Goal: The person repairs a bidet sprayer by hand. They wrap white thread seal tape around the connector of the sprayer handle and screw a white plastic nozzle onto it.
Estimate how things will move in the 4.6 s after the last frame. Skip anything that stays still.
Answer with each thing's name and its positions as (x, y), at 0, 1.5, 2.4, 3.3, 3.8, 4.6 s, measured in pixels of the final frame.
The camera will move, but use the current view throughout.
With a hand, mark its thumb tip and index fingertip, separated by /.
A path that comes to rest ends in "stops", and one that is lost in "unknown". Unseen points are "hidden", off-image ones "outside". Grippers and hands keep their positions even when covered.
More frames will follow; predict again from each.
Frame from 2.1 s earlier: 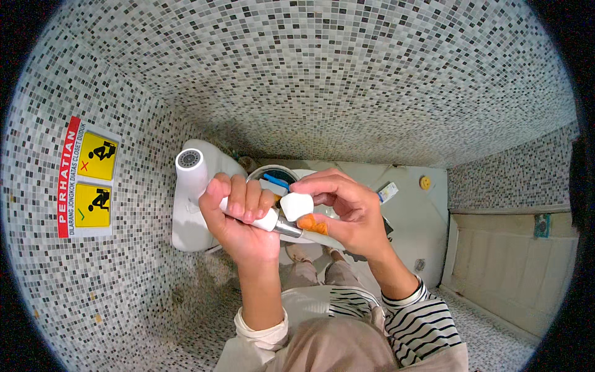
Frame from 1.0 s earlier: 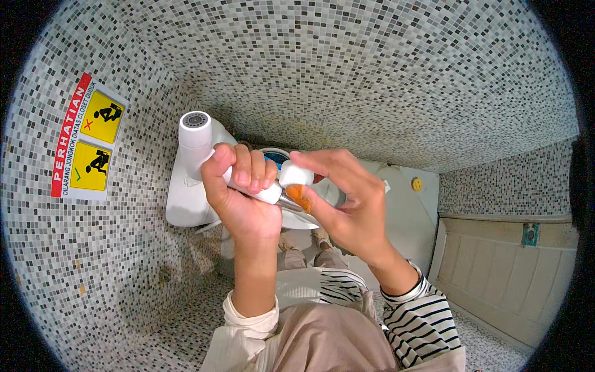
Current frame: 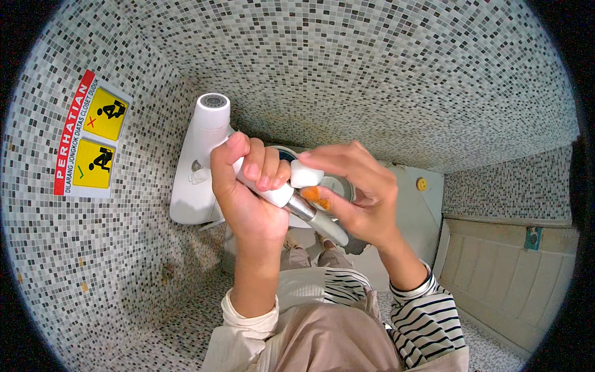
white bidet sprayer with hose: (244, 169) (250, 160) (248, 158) (239, 160) (232, 161) (216, 171)
small white sponge block: (306, 174) (301, 171) (301, 164) (282, 173) (293, 170) (328, 182)
left hand: (232, 136)/(239, 158) (242, 118)/(241, 139) (237, 116)/(241, 134) (226, 119)/(229, 135) (217, 122)/(221, 138) (160, 147)/(199, 143)
right hand: (319, 189)/(311, 161) (313, 184)/(305, 161) (315, 177)/(305, 155) (302, 182)/(292, 158) (306, 182)/(299, 159) (328, 206)/(332, 154)

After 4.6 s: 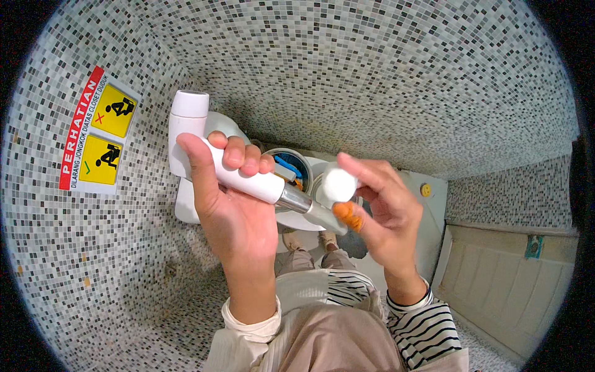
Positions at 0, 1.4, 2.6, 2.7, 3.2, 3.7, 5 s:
white bidet sprayer with hose: (231, 172) (233, 193) (249, 169) (241, 173) (247, 173) (250, 178) (255, 187)
small white sponge block: (338, 186) (311, 204) (303, 202) (309, 205) (305, 201) (305, 210) (287, 225)
left hand: (175, 146)/(215, 144) (184, 159)/(227, 162) (215, 173)/(262, 159) (205, 173)/(252, 158) (205, 177)/(255, 157) (216, 176)/(261, 162) (211, 190)/(270, 167)
right hand: (338, 210)/(343, 159) (319, 225)/(316, 187) (312, 219)/(318, 186) (312, 220)/(319, 187) (314, 222)/(320, 186) (320, 224)/(323, 194) (298, 237)/(299, 223)

